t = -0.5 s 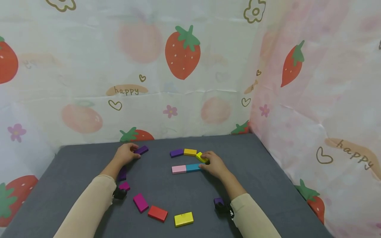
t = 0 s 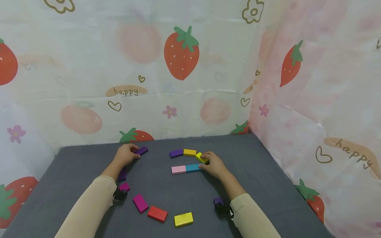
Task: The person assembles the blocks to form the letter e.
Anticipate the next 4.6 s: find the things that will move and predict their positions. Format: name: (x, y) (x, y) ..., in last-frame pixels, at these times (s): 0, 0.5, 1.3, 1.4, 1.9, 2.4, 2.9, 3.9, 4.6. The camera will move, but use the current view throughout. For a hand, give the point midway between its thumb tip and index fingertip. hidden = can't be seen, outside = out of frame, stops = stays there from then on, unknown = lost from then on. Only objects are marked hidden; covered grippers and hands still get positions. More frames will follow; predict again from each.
purple rectangular block: (142, 151) (142, 150) (147, 152) (147, 153) (154, 156) (159, 158) (162, 160) stops
left hand: (141, 150) (141, 149) (146, 151) (146, 151) (153, 154) (158, 156) (161, 158) stops

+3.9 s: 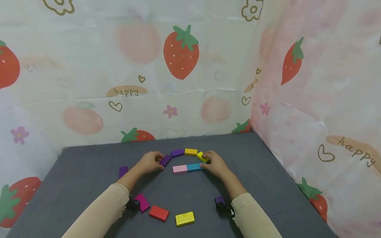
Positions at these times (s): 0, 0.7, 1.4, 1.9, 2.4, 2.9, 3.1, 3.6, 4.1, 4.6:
left hand: (163, 160) (164, 159) (164, 159) (165, 159) (165, 159) (157, 154) (152, 155) (134, 158) (125, 165) (123, 166)

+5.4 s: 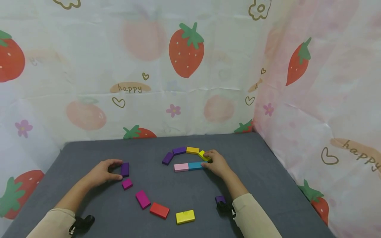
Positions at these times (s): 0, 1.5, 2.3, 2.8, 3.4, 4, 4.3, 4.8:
purple rectangular block: (125, 170) (135, 169) (158, 170) (163, 171) stops
left hand: (126, 166) (135, 165) (157, 167) (161, 167) stops

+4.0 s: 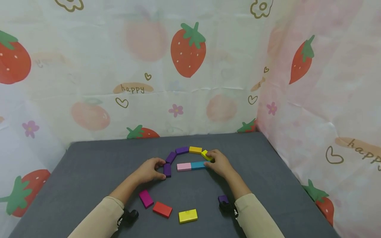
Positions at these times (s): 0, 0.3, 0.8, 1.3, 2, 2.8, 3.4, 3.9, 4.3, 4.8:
left hand: (165, 166) (165, 166) (165, 166) (165, 166) (157, 159) (140, 168) (135, 173) (133, 177) stops

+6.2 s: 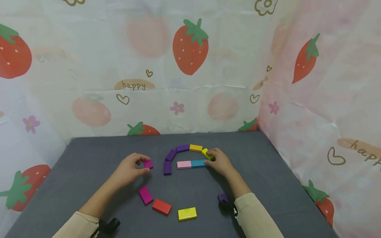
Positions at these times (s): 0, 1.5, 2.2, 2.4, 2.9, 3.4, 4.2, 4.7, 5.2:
small magenta square block: (148, 164) (173, 160) (174, 163) stops
left hand: (151, 162) (174, 158) (175, 160) stops

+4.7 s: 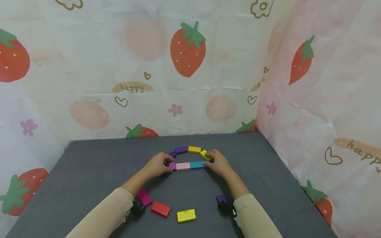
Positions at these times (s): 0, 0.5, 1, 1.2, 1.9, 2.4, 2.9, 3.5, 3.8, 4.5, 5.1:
left hand: (172, 163) (172, 163) (172, 162) (172, 161) (169, 156) (169, 156) (168, 156) (162, 156) (156, 159) (147, 170) (144, 185)

